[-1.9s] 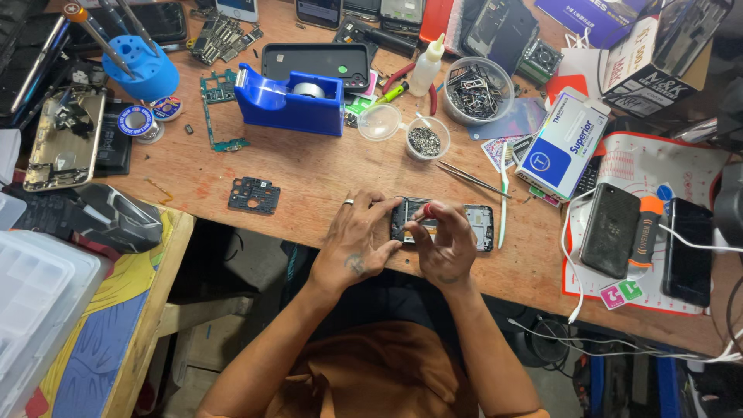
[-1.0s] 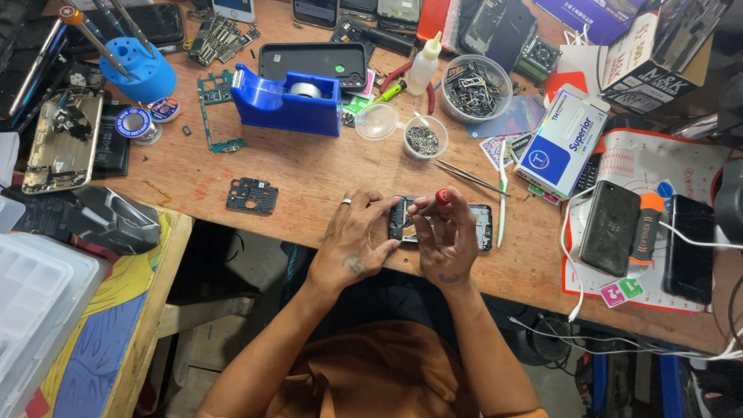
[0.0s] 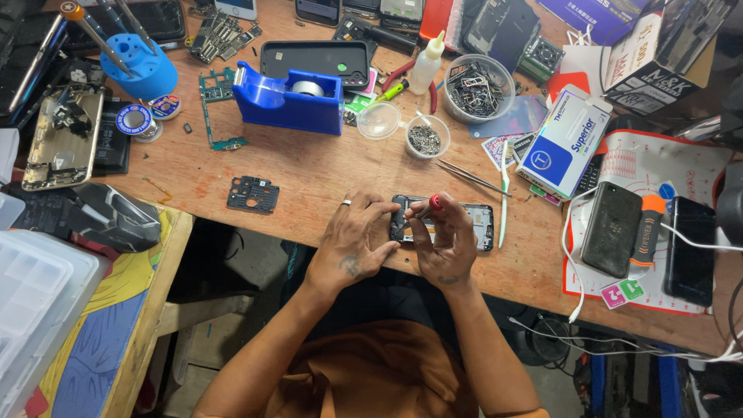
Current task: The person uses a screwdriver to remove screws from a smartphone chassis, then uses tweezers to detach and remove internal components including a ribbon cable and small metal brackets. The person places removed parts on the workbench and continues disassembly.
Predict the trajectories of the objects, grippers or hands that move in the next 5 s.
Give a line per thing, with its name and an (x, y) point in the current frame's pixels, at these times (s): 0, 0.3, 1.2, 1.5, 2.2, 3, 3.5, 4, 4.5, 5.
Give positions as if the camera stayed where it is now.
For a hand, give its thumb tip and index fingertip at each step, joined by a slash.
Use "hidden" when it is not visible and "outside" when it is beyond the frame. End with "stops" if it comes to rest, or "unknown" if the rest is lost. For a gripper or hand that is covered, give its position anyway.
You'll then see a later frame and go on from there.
red precision screwdriver: (426, 209) (425, 213) (419, 217) (432, 212) (418, 225) (414, 224) (417, 223) (415, 221) (418, 221) (421, 223)
right hand: (409, 225)/(438, 194) (408, 228)/(437, 201) (408, 228)/(430, 205) (427, 219)/(449, 196) (413, 234)/(429, 216) (403, 235)/(416, 214) (403, 234)/(421, 210) (409, 225)/(417, 207) (420, 225)/(426, 202) (405, 240)/(425, 210)

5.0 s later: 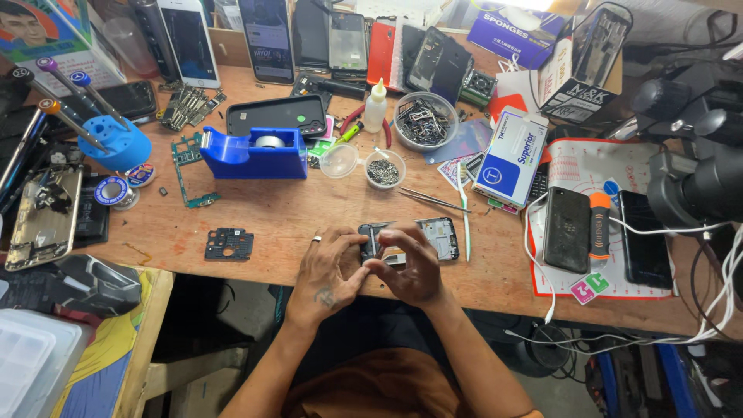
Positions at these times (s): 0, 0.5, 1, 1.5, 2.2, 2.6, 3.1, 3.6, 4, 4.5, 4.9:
red precision screwdriver: (384, 247) (384, 250) (388, 244) (388, 243) (392, 234) (419, 222) (417, 214) (421, 210) (426, 210) (422, 224) (393, 239)
left hand: (368, 270)/(362, 237) (366, 270)/(362, 238) (378, 275)/(358, 212) (374, 273)/(361, 220) (374, 277)/(357, 220) (370, 278)/(370, 240) (375, 269)/(375, 263) (381, 208)/(376, 210) (384, 165)/(383, 161) (373, 267)/(368, 226) (366, 274)/(363, 239)
right hand: (372, 265)/(384, 235) (371, 262)/(387, 233) (379, 253)/(390, 230) (386, 246)/(396, 218) (390, 242)/(405, 209) (414, 226)/(424, 199) (411, 225)/(415, 202) (417, 220)/(420, 199) (420, 217)/(424, 196) (414, 230)/(428, 217) (388, 246)/(403, 231)

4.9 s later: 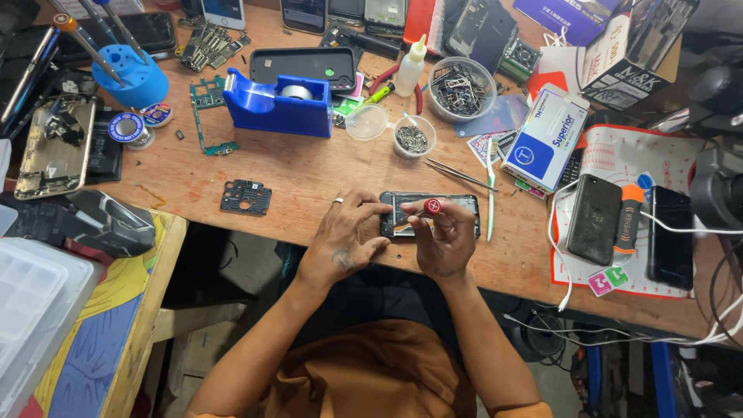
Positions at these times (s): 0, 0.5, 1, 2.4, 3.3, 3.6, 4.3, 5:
red precision screwdriver: (421, 212) (414, 213) (412, 204) (438, 201) (416, 211) (418, 209) (412, 211) (408, 209)
left hand: (387, 246)/(388, 209) (387, 248)/(389, 211) (389, 247)/(391, 211) (384, 233)/(383, 233) (391, 244)/(384, 213) (391, 243)/(386, 202) stops
right hand: (414, 219)/(434, 205) (409, 220)/(427, 206) (407, 215)/(422, 185) (444, 198)/(474, 169) (412, 217)/(434, 195) (413, 218)/(436, 196) (409, 219)/(430, 199) (403, 218)/(423, 198)

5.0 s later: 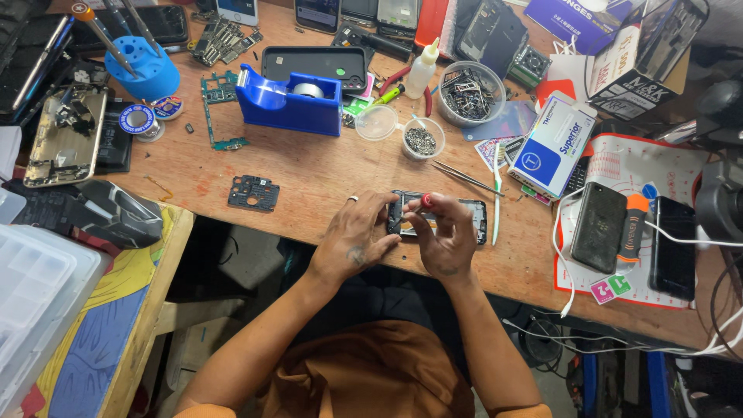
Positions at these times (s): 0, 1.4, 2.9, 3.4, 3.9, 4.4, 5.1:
opened smartphone chassis: (437, 217) (439, 216) (438, 220) (439, 217) (438, 217) (412, 196) (378, 187)
red precision screwdriver: (417, 208) (423, 226) (442, 163) stops
metal tweezers: (467, 178) (467, 178) (464, 175) (456, 206) (453, 227) (498, 222) (483, 237)
small black plastic cover strip: (395, 214) (397, 211) (398, 224) (400, 224) (396, 219) (399, 244) (404, 231)
left hand: (396, 241)/(396, 195) (408, 219)/(394, 187) (400, 256)/(394, 199) (402, 252)/(393, 197) (410, 229)/(392, 198) (393, 227)/(385, 221) (389, 222)/(390, 200)
right hand: (409, 217)/(430, 197) (435, 241)/(418, 204) (468, 180)/(472, 172) (457, 235)/(456, 211) (432, 246)/(443, 219) (474, 240)/(493, 219) (478, 244)/(473, 231)

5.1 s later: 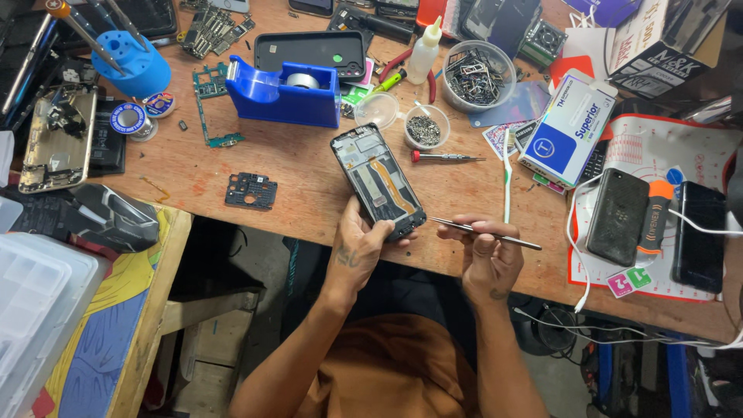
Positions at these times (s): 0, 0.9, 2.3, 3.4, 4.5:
opened smartphone chassis: (377, 182) (378, 179) (381, 180) (392, 181) (379, 172)
metal tweezers: (488, 233) (480, 221) (480, 210) (458, 176) (472, 174)
right hand: (483, 239)/(478, 225) (456, 218)/(462, 214) (457, 210)/(464, 203) (444, 187)/(441, 189) (455, 180)/(448, 181)

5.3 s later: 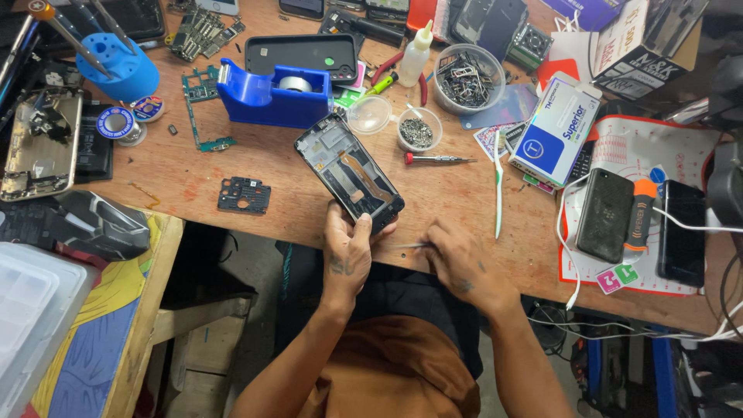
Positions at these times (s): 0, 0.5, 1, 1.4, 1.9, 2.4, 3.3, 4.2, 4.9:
opened smartphone chassis: (348, 173) (341, 172) (361, 174) (353, 194) (362, 210) (364, 214) (352, 199) (358, 195) (357, 194)
metal tweezers: (424, 245) (433, 123) (425, 199) (426, 199) (423, 200) (422, 199) (467, 200) (467, 216) (485, 201)
small black plastic cover strip: (385, 215) (382, 210) (398, 219) (400, 230) (400, 221) (401, 223) (434, 217) (427, 233) (428, 236)
left hand: (366, 210)/(365, 197) (362, 213)/(362, 194) (384, 220)/(382, 199) (376, 200)/(382, 195) (383, 213)/(389, 210) (385, 216)/(394, 209) (378, 205)/(380, 210) (374, 204)/(358, 180) (373, 203)/(359, 180)
right hand: (426, 249)/(424, 242) (425, 123)/(428, 122) (415, 203)/(412, 202) (414, 207)/(405, 207) (406, 209)/(411, 205) (406, 211)/(411, 211) (447, 206)/(450, 203) (468, 222)/(471, 211) (444, 232)/(429, 217)

